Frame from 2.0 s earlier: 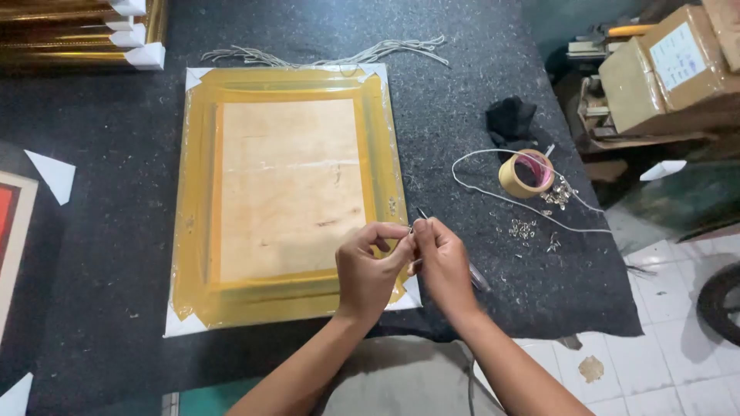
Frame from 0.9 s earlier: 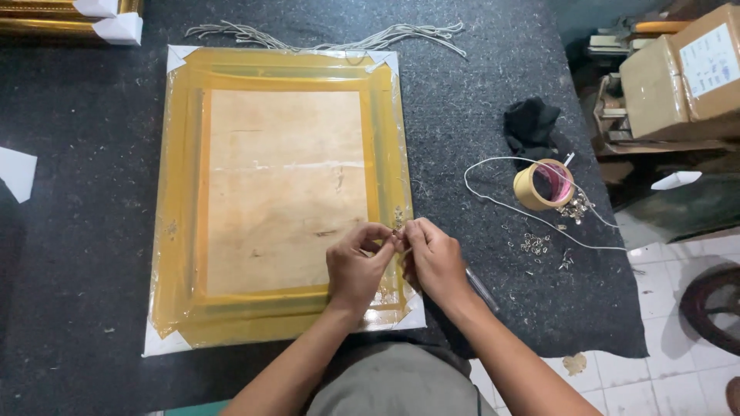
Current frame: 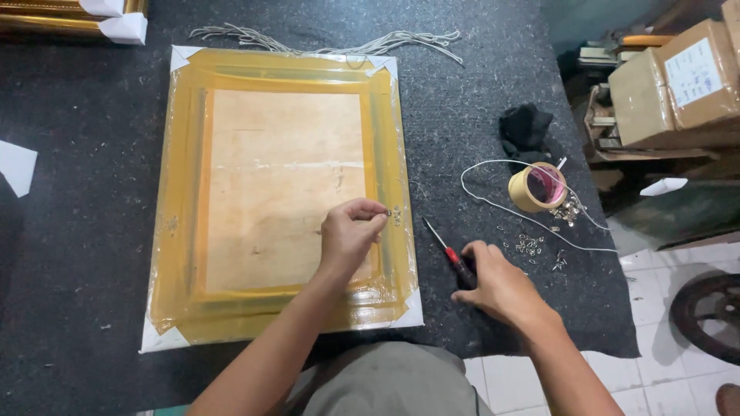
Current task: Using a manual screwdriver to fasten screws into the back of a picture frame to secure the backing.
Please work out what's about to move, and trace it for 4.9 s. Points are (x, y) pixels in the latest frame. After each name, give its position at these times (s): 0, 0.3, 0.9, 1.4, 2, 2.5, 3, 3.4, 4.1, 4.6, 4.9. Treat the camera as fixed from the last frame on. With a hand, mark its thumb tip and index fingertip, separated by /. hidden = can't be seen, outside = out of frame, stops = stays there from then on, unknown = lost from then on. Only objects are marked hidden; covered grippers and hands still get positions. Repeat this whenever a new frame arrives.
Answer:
screwdriver shaft with red collar: (447, 251) (467, 229) (443, 242) (446, 205) (465, 213) (455, 203) (432, 223) (426, 232) (457, 200) (432, 237) (429, 235)
clear screwdriver handle: (466, 275) (485, 243) (478, 239) (468, 213) (404, 215) (369, 200) (380, 210) (397, 220) (441, 229) (457, 243) (457, 241)
small metal hanger with screw: (388, 213) (393, 202) (397, 210) (394, 206) (387, 194) (351, 182) (363, 188) (386, 200) stops
left hand: (383, 220)/(386, 212) (387, 206)/(389, 200) (386, 213)/(390, 208) (385, 210)/(388, 205) (379, 195)/(378, 193) (343, 185)/(342, 183) (357, 192)/(357, 191) (382, 200)/(381, 200) stops
right hand: (457, 300)/(465, 258) (482, 253)/(482, 242) (471, 245)/(462, 225) (474, 223)/(471, 201) (430, 201)/(417, 203) (459, 214)/(451, 196) (452, 226)/(437, 208) (438, 226)/(416, 201) (433, 216)/(427, 216) (452, 254)/(444, 230) (450, 252)/(444, 228)

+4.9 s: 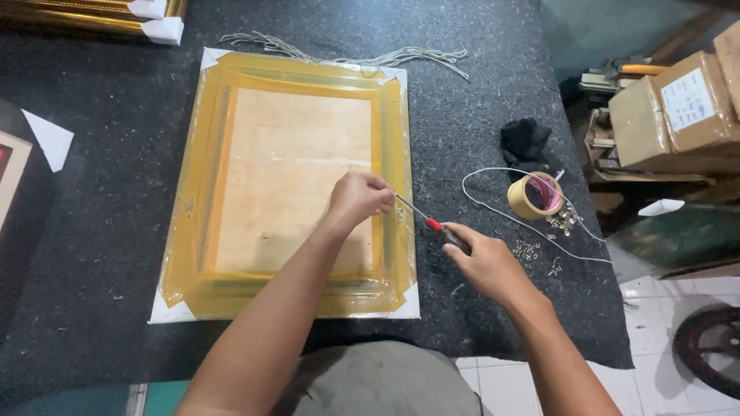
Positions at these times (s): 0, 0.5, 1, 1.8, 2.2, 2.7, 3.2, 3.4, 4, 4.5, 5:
screwdriver shaft with red collar: (430, 222) (431, 221) (425, 202) (420, 193) (422, 190) (422, 187) (418, 202) (431, 207) (422, 214) (452, 214) (436, 216)
clear screwdriver handle: (457, 240) (457, 240) (457, 197) (444, 182) (448, 166) (447, 164) (443, 185) (460, 197) (453, 207) (480, 222) (460, 218)
small metal hanger with screw: (394, 194) (396, 196) (397, 207) (397, 210) (397, 212) (397, 211) (395, 217) (401, 216) stops
left hand: (389, 197)/(390, 194) (389, 200)/(392, 195) (390, 204)/(396, 204) stops
right hand: (449, 246)/(445, 226) (449, 245)/(448, 225) (464, 203)/(446, 186) (448, 184)/(423, 180) (458, 175)/(441, 170) (453, 175)/(443, 170) (442, 190)/(432, 184) (463, 207)/(450, 196) (450, 216)/(439, 205) (465, 227)/(454, 214) (449, 225)/(439, 212)

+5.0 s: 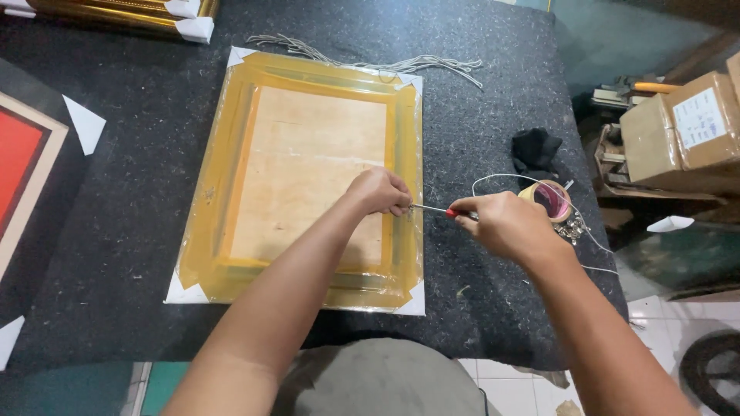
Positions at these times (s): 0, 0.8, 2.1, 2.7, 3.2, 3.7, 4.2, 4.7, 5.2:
screwdriver shaft with red collar: (446, 211) (440, 199) (438, 229) (454, 219) (446, 216) (441, 197) (437, 192) stops
clear screwdriver handle: (469, 215) (463, 193) (461, 238) (480, 230) (472, 225) (475, 190) (464, 181) (458, 180) (458, 184)
right hand: (458, 221)/(449, 209) (469, 204)/(451, 182) (459, 249)/(441, 223) (470, 239)/(458, 215) (468, 234)/(453, 212) (475, 205)/(466, 189) (467, 189)/(457, 180) (461, 184)/(445, 177) (437, 179)/(465, 170)

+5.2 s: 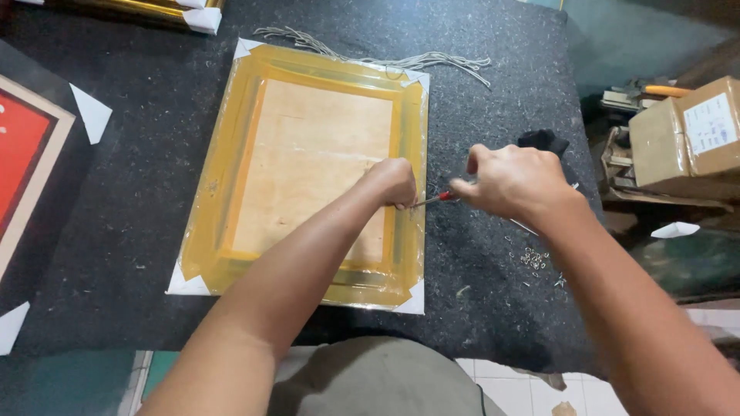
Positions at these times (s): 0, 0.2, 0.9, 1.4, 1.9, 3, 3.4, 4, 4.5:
clear screwdriver handle: (467, 187) (476, 188) (468, 184) (464, 187) (464, 201) (469, 197) (461, 194) (465, 203) (477, 203)
right hand: (446, 182)/(474, 173) (483, 201)/(469, 191) (475, 197)/(458, 188) (457, 177)/(457, 184) (463, 214)/(451, 203) (482, 206)/(466, 194) (452, 192)/(468, 191) (468, 203)/(462, 202) (479, 205)/(469, 198)

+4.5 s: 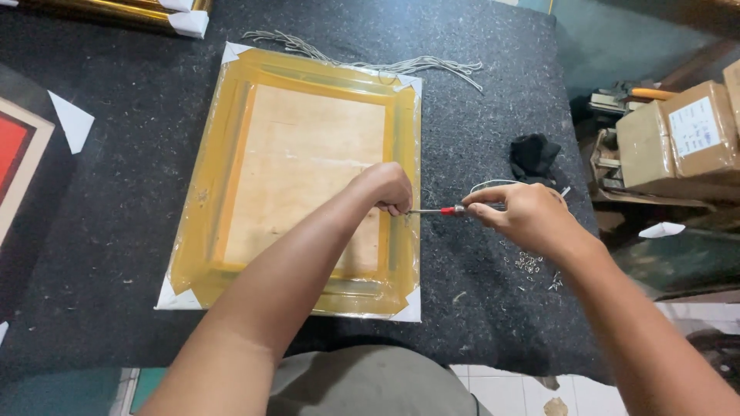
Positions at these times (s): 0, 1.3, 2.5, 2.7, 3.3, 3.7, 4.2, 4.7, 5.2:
screwdriver shaft with red collar: (446, 210) (436, 209) (445, 207) (448, 207) (441, 203) (443, 201) (441, 202) (434, 199) (434, 203)
clear screwdriver handle: (474, 208) (462, 205) (467, 198) (462, 201) (457, 196) (475, 196) (460, 199) (450, 193) (450, 200)
left hand: (401, 207)/(401, 208) (401, 206)/(403, 208) (407, 212)/(414, 209) (406, 209)/(416, 209) (400, 214)/(406, 211) (402, 214)/(406, 209) (403, 216)/(405, 212) stops
right hand: (477, 209)/(467, 202) (450, 202)/(448, 202) (462, 195)/(458, 203) (463, 192)/(468, 195) (464, 182)/(462, 192) (492, 209)/(473, 195) (467, 182)/(481, 205) (455, 178)/(450, 188) (459, 186)/(463, 200)

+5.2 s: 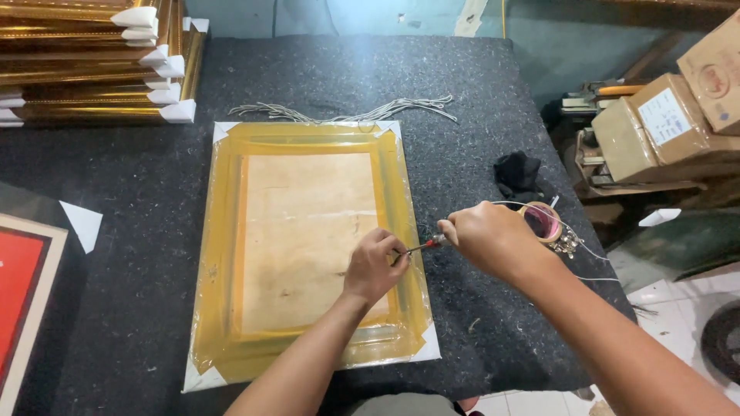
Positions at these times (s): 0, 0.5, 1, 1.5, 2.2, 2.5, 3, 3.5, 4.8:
clear screwdriver handle: (443, 239) (460, 248) (447, 243) (444, 240) (448, 240) (453, 246) (451, 237) (451, 242) (459, 247)
right hand: (449, 225)/(455, 236) (490, 259)/(458, 252) (448, 235)/(454, 233) (443, 236)/(446, 238) (450, 230)/(452, 240) (481, 254)/(452, 244) (462, 252)/(452, 225) (454, 228)/(460, 239) (461, 249)/(450, 241)

